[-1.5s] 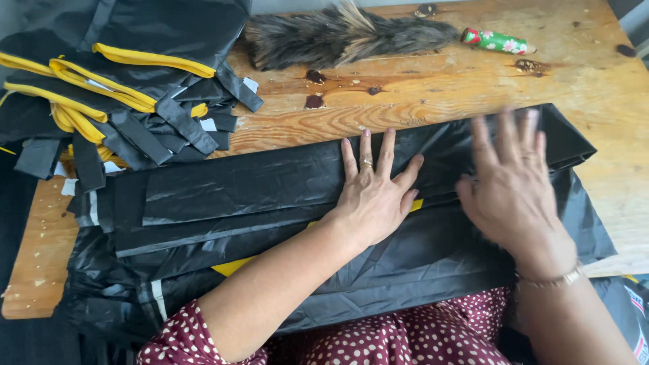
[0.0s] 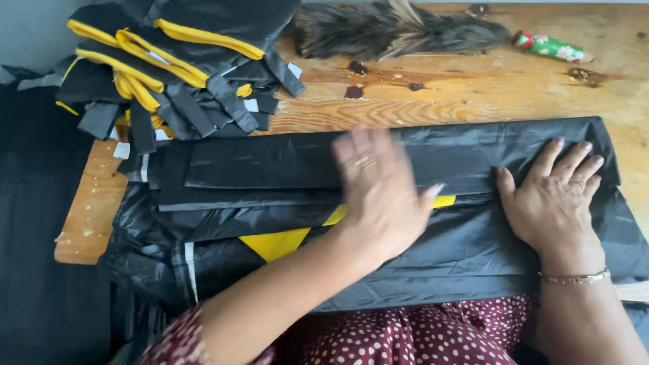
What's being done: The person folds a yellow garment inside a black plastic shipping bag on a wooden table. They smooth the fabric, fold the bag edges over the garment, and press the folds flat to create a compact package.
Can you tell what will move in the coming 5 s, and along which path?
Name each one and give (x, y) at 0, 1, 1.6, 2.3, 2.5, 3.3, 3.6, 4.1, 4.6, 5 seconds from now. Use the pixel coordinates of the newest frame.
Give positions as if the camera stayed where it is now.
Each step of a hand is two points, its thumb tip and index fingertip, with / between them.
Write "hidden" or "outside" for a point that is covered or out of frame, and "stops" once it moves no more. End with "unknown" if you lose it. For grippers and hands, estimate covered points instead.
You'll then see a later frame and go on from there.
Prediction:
black raincoat with yellow stripe: (375, 215) (371, 215) (374, 215) (445, 204) (464, 187) (454, 191) (449, 192) stops
left hand: (440, 190)/(392, 136) (388, 191)/(355, 141) (386, 191)/(355, 142) (448, 177)/(423, 129) (471, 159)/(448, 110) (387, 155)/(354, 119) (415, 153)/(374, 114) (369, 147)/(336, 108) (440, 167)/(425, 121) (420, 173)/(413, 127)
right hand: (499, 171)/(564, 141) (407, 189)/(429, 131) (505, 162)/(588, 143) (454, 180)/(472, 133) (477, 161)/(490, 118) (471, 175)/(452, 131) (465, 175)/(446, 134) (466, 178)/(446, 136) (466, 178)/(446, 135) (463, 181)/(444, 142)

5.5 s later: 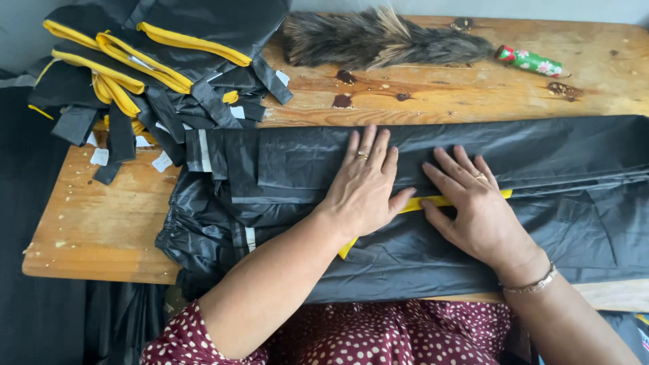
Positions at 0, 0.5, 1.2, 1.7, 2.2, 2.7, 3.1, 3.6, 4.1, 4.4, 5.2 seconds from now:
left hand: (413, 192)/(393, 149) (416, 174)/(407, 135) (415, 194)/(414, 158) (420, 200)/(414, 151) (416, 187)/(414, 160) (418, 189)/(417, 153) (412, 189)/(406, 141) (404, 197)/(400, 145) (446, 182)/(420, 134) (434, 177)/(404, 134) (403, 171)/(372, 127)
right hand: (422, 206)/(423, 165) (422, 197)/(424, 196) (437, 181)/(449, 137) (404, 195)/(404, 147) (413, 169)/(435, 120) (481, 157)/(519, 118) (455, 166)/(472, 126) (372, 188)/(390, 133) (418, 176)/(441, 126) (415, 173)/(442, 124) (433, 177)/(460, 128)

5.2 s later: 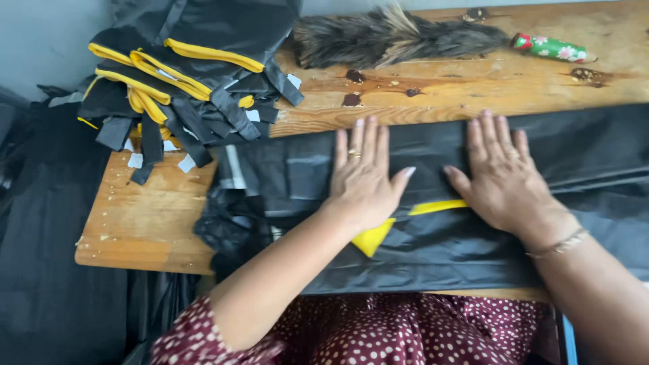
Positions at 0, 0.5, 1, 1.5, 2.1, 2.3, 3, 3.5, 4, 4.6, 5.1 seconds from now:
black raincoat with yellow stripe: (454, 207) (514, 210) (553, 219) (556, 225) (553, 226) (556, 230) (540, 231) (513, 234) (514, 235) (396, 239) (339, 248)
left hand: (412, 165)/(382, 123) (423, 175)/(400, 132) (427, 183)/(411, 138) (422, 186)/(410, 140) (450, 176)/(418, 136) (424, 172)/(388, 133) (429, 191)/(387, 149) (448, 220)/(420, 156) (427, 230)/(417, 176) (407, 212)/(401, 163) (406, 204)/(395, 156)
right hand: (446, 171)/(473, 120) (423, 196)/(428, 151) (435, 195)/(437, 141) (457, 212)/(456, 157) (409, 220)/(410, 165) (411, 218)/(419, 166) (447, 196)/(484, 146) (423, 219)/(416, 171) (422, 216)/(419, 171) (418, 228)/(410, 176) (401, 230)/(412, 184)

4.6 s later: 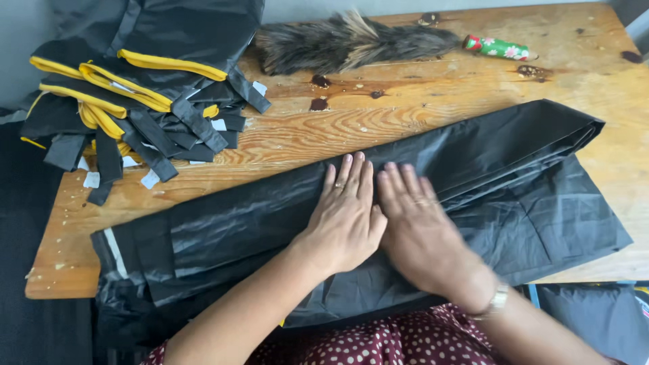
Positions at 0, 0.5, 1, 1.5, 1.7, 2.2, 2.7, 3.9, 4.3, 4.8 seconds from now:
black raincoat with yellow stripe: (370, 238) (315, 253) (300, 255) (296, 255) (296, 256) (296, 256) (259, 256) (239, 245) (238, 250) (241, 251)
left hand: (378, 211)/(369, 163) (377, 203)/(363, 157) (368, 202)/(358, 155) (366, 206)/(358, 160) (367, 206)/(358, 159) (366, 205)/(358, 159) (339, 208)/(322, 160) (381, 191)/(380, 144) stops
right hand: (390, 226)/(379, 176) (374, 230)/(381, 183) (410, 196)/(438, 145) (388, 176)/(430, 123) (432, 176)/(482, 132) (401, 190)/(423, 143) (375, 204)/(399, 153) (368, 210)/(391, 150) (394, 208)/(427, 144) (414, 194)/(447, 136)

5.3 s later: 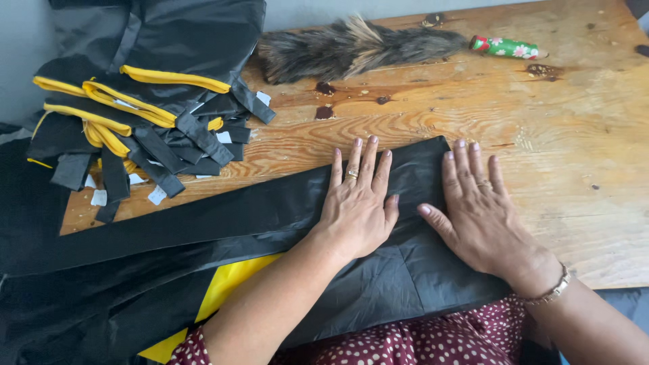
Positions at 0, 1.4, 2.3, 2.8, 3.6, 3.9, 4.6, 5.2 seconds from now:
black raincoat with yellow stripe: (251, 266) (350, 258) (420, 244) (413, 203) (412, 203) (411, 202) (405, 206) (382, 211)
left hand: (397, 198)/(389, 150) (406, 212)/(397, 164) (412, 235)/(397, 176) (402, 181)/(394, 131) (394, 185)/(395, 143) (397, 187)/(398, 141) (392, 202)/(393, 144) (445, 193)/(425, 155)
right hand: (422, 213)/(446, 154) (497, 216)/(499, 162) (462, 216)/(465, 169) (412, 210)/(411, 164) (400, 272)/(385, 231) (398, 360)/(348, 310) (388, 266)/(399, 210) (416, 234)/(434, 190)

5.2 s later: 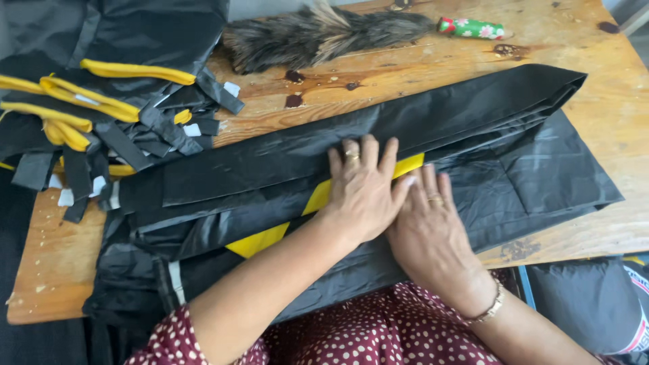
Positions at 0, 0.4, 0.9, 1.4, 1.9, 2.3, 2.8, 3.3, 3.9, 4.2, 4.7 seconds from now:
black raincoat with yellow stripe: (353, 198) (349, 200) (349, 198) (349, 201) (347, 200) (354, 204) (375, 198) (396, 181) stops
left hand: (411, 176)/(392, 139) (398, 189)/(390, 144) (399, 192)/(388, 145) (400, 196)/(388, 151) (400, 195)/(388, 155) (397, 191)/(382, 149) (328, 206)/(300, 162) (346, 182)/(330, 143) (393, 209)/(373, 166) (394, 210)/(371, 171) (392, 210)/(371, 172)
right hand: (386, 218)/(402, 174) (456, 191)/(475, 152) (472, 175)/(495, 146) (412, 192)/(431, 139) (386, 173)/(402, 130) (392, 188)/(386, 140) (412, 193)/(409, 150) (433, 178)/(436, 137) (425, 181)/(438, 142) (394, 135)/(393, 109) (387, 126)/(384, 91)

